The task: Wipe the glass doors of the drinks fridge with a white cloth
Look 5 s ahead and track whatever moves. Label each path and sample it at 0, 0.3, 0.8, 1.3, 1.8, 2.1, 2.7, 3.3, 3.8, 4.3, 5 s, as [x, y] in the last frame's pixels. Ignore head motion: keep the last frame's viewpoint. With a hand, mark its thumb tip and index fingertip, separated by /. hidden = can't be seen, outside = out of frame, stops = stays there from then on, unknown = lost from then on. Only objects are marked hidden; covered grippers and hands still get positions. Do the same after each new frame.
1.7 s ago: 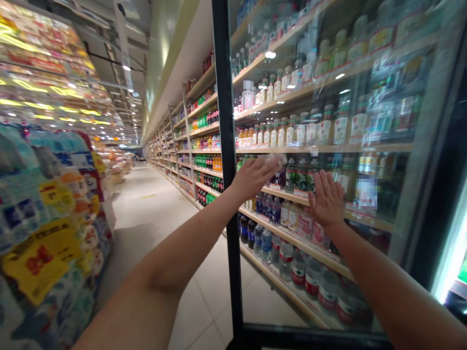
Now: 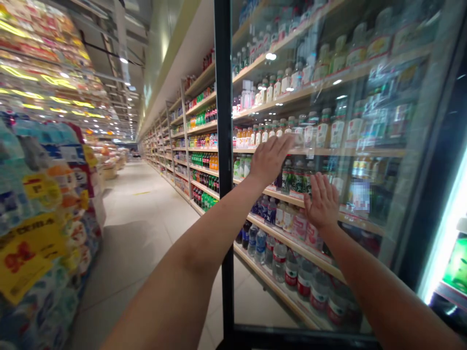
white cloth: [293, 140] [308, 169] [303, 172] [318, 161] [324, 160] [306, 172] [305, 165] [291, 174] [290, 173] [293, 172] [286, 172]
left hand: [281, 157]/[296, 143] [292, 175]/[306, 166] [290, 182]/[298, 172] [273, 191]/[272, 171] stops
right hand: [304, 194]/[312, 176] [305, 194]/[313, 176] [299, 187]/[305, 165] [319, 176]/[317, 161] [323, 172]/[325, 158] [314, 179]/[309, 168] [311, 177]/[306, 163] [299, 182]/[291, 169] [300, 184]/[291, 172] [302, 185]/[293, 170] [295, 181]/[288, 168]

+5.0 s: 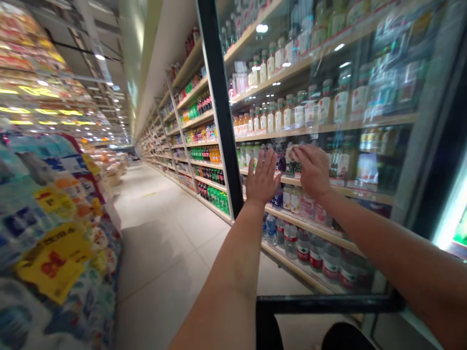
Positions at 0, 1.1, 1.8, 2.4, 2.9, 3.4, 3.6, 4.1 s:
white cloth: [292, 154] [310, 148] [318, 151] [309, 159] [319, 147] [324, 148] [302, 170] [321, 153]
right hand: [302, 162]/[293, 150] [319, 152]/[313, 138] [325, 163]/[320, 147] [317, 167]/[311, 153] [322, 163]/[319, 146] [324, 164]/[320, 147] [312, 176]/[300, 165] [331, 168]/[320, 151]

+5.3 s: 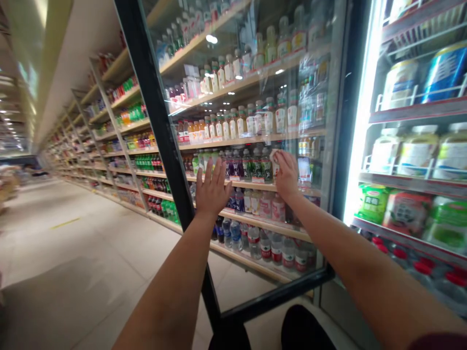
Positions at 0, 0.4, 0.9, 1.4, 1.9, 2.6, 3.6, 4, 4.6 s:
white cloth: [276, 157] [295, 162] [325, 161] [288, 146] [252, 145] [246, 150] [259, 176] [276, 193] [261, 196]
left hand: [230, 182]/[226, 164] [230, 182]/[226, 163] [230, 182]/[226, 163] [231, 183]/[226, 163] [230, 183]/[226, 164] [231, 183]/[227, 164] [230, 181]/[225, 162] [236, 208]/[232, 192] [237, 216]/[232, 202]
right hand: [283, 169]/[275, 154] [297, 174]/[294, 158] [320, 173]/[322, 159] [292, 159]/[288, 140] [262, 150]/[250, 136] [257, 159]/[245, 148] [271, 181]/[259, 174] [284, 196]/[275, 186] [266, 206]/[257, 197]

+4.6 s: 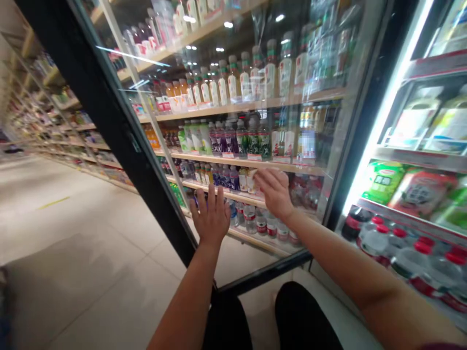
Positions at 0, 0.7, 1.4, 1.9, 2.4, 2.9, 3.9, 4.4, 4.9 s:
white cloth: [257, 178] [248, 217] [322, 184] [297, 190] [279, 189] [250, 200] [252, 217] [222, 198] [226, 151]
left hand: [228, 202]/[221, 187] [226, 225]/[222, 213] [227, 225]/[222, 213] [227, 225]/[224, 213] [229, 225]/[227, 213] [232, 225]/[231, 213] [255, 239]/[248, 219] [221, 213]/[225, 196] [226, 176]/[241, 158]
right hand: [263, 190]/[252, 180] [258, 220]/[244, 218] [315, 195]/[317, 181] [294, 203]/[298, 187] [284, 205]/[274, 192] [257, 214]/[246, 204] [252, 223]/[247, 212] [264, 199]/[264, 182] [303, 131]/[314, 111]

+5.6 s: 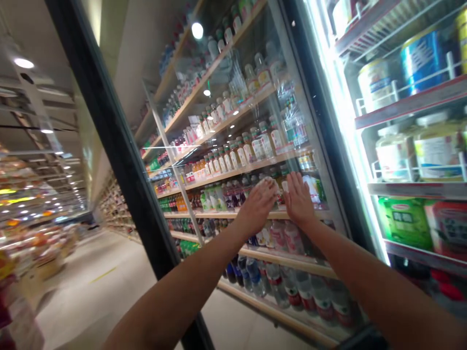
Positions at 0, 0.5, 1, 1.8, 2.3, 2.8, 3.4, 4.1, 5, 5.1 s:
white cloth: [270, 186] [246, 140] [200, 118] [183, 169] [189, 169] [227, 240] [245, 260] [264, 244] [230, 209] [195, 196]
left hand: [267, 201]/[276, 194] [247, 162]/[257, 149] [212, 139]/[217, 120] [193, 194]/[198, 171] [190, 192]/[202, 173] [224, 265]/[236, 252] [239, 278]/[253, 264] [260, 266]/[271, 255] [226, 231]/[239, 214] [199, 219]/[208, 197]
right hand: [286, 193]/[286, 175] [277, 145]/[272, 130] [277, 147]/[273, 132] [276, 159]/[275, 143] [268, 175]/[274, 158] [270, 179]/[273, 162] [271, 182]/[273, 165] [272, 187]/[272, 170] [273, 190]/[272, 173] [274, 191]/[273, 174]

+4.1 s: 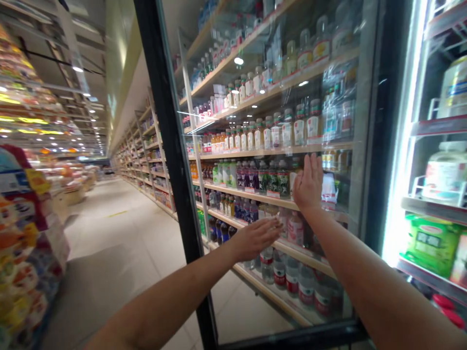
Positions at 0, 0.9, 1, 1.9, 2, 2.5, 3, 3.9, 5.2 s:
white cloth: [277, 224] [255, 183] [226, 161] [235, 192] [259, 225] [251, 201] [238, 214] [251, 159] [338, 116]
left hand: [270, 242]/[281, 235] [246, 202]/[262, 190] [225, 184]/[239, 165] [232, 211]/[243, 196] [252, 241]/[265, 233] [251, 218]/[261, 202] [232, 242]/[241, 224] [235, 218]/[232, 201] [235, 218]/[231, 202]
right hand: [301, 173]/[305, 156] [301, 177]/[304, 159] [302, 177]/[305, 160] [303, 183]/[305, 165] [302, 188]/[304, 169] [276, 224]/[269, 207] [246, 234]/[234, 217] [260, 177]/[245, 165] [317, 114]/[316, 100]

